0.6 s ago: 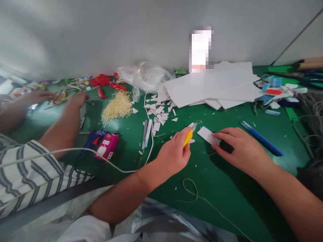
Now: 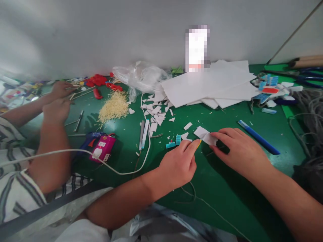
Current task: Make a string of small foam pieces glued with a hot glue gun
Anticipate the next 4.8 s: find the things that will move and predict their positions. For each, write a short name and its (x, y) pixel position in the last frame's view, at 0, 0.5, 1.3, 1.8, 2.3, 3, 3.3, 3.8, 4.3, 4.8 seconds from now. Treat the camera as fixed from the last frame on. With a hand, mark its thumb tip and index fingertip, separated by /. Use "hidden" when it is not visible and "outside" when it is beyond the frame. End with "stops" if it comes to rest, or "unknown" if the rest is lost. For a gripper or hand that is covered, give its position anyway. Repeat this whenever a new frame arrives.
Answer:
yellow utility knife: (198, 144) (196, 144) (191, 143) (192, 143) (192, 144) (202, 140) (206, 140) hidden hidden hidden
small white foam piece: (204, 135) (204, 135) (214, 131) (215, 136) (214, 135) (210, 137) stops
left hand: (190, 156)/(200, 141) (193, 156)/(201, 141) (188, 150)/(195, 135) (189, 151)/(196, 136) (189, 151)/(195, 136) (194, 155)/(202, 141) (197, 155)/(204, 142) (198, 158)/(205, 142) (199, 159)/(205, 142) (199, 161)/(206, 142)
right hand: (213, 142)/(210, 137) (212, 143)/(207, 139) (226, 132)/(219, 121) (221, 134)/(214, 127) (217, 137)/(213, 131) (213, 139)/(212, 135) (213, 138)/(214, 137) (212, 138)/(213, 138) (213, 139)/(213, 137) (213, 139)/(214, 139)

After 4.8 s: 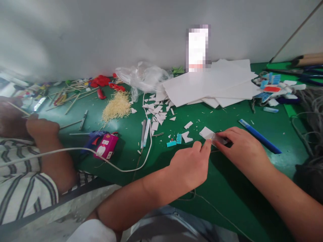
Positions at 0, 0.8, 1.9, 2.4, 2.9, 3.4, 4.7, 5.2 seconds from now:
yellow utility knife: hidden (204, 146) (184, 172) stops
small white foam piece: (210, 136) (210, 136) (208, 149) (208, 155) (208, 155) (209, 156) stops
left hand: (199, 159)/(207, 140) (191, 170)/(201, 148) (206, 146)/(203, 146) (212, 145)/(203, 151) (220, 155)/(204, 154) (217, 153)/(201, 155) (215, 158)/(199, 156) (212, 156)/(197, 157)
right hand: (214, 137)/(214, 138) (213, 137)/(214, 140) (211, 151)/(210, 145) (216, 154)/(212, 146) (212, 155)/(209, 152) (213, 156)/(215, 157) (210, 156)/(217, 160) (208, 154)/(216, 160)

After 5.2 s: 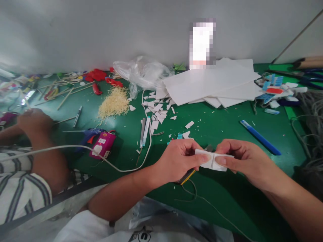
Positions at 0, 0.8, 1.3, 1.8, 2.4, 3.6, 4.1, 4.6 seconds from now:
small white foam piece: (211, 160) (211, 159) (209, 158) (183, 139) (196, 142) (197, 144) (191, 139) (181, 130)
notched white foam piece: hidden hidden hidden (262, 133) (221, 119) stops
left hand: (217, 159)/(200, 159) (211, 160)/(200, 159) (209, 159)/(205, 160) (187, 134)/(181, 135) (202, 144)/(198, 139) (199, 144)/(196, 143) (195, 141)/(192, 139) (185, 132)/(182, 125)
right hand: (213, 156)/(220, 162) (214, 156)/(217, 159) (208, 157)/(211, 161) (238, 147)/(231, 146) (222, 140)/(218, 133) (213, 150)/(207, 154) (237, 118)/(233, 115) (205, 162)/(201, 158)

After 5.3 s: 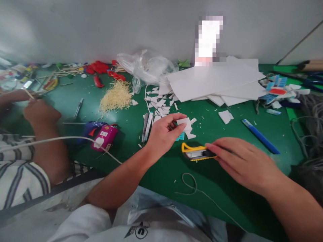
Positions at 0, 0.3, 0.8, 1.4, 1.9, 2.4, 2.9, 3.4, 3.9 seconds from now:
yellow utility knife: (200, 153) (246, 128) (209, 140) (194, 124) (194, 126) (189, 139) (182, 148) (184, 149) (182, 152)
small white foam piece: (184, 124) (200, 149) (199, 151) (199, 154) (202, 147) (203, 145) stops
left hand: (185, 124)/(187, 119) (200, 149)/(204, 144) (206, 152)/(203, 125) (190, 131)/(190, 117) (188, 134)/(195, 120) (185, 144)/(190, 135) (181, 153)/(192, 143) (183, 154)/(193, 145) (182, 156)/(193, 147)
right hand: (219, 153)/(205, 145) (238, 133)/(247, 111) (223, 143)/(213, 134) (208, 154)/(208, 151) (208, 150)/(204, 141) (208, 148)/(206, 141) (208, 147)/(208, 143) stops

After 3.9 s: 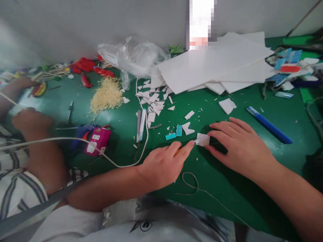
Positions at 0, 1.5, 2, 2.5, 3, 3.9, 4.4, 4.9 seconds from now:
yellow utility knife: (179, 151) (198, 140) (192, 144) (183, 152) (190, 157) (186, 179) stops
small white foam piece: (203, 140) (203, 139) (202, 139) (203, 139) (206, 141) (202, 156) (205, 155) (206, 162)
left hand: (179, 155)/(191, 144) (177, 158)/(193, 143) (171, 162)/(188, 146) (171, 162)/(187, 153) (185, 174)/(188, 159) (201, 157)/(198, 156) (203, 158)/(199, 158) (201, 162)/(195, 162)
right hand: (208, 142)/(208, 137) (208, 140)/(208, 138) (206, 140)/(207, 138) (206, 141)/(207, 138) (214, 138)/(211, 137) (204, 154)/(206, 156) (200, 156)/(204, 154) (202, 162)/(207, 160)

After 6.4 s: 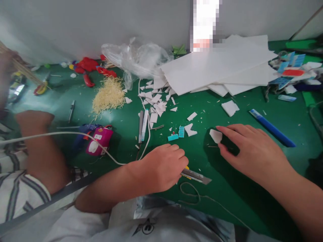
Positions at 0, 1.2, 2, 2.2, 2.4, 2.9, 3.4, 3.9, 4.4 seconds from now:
yellow utility knife: (190, 173) (186, 145) hidden hidden hidden (216, 138) (216, 137) hidden hidden
left hand: (179, 172)/(176, 172) (184, 149)/(191, 145) (191, 156)/(201, 138) (195, 157)/(204, 138) (195, 157)/(205, 138) (198, 157)/(207, 138) (198, 158)/(207, 139) (198, 158)/(208, 139) (196, 162)/(209, 139)
right hand: (221, 140)/(215, 129) (219, 137)/(220, 131) (217, 139)/(214, 131) (215, 141)/(216, 133) (215, 140)/(215, 133) (216, 140)/(216, 134) stops

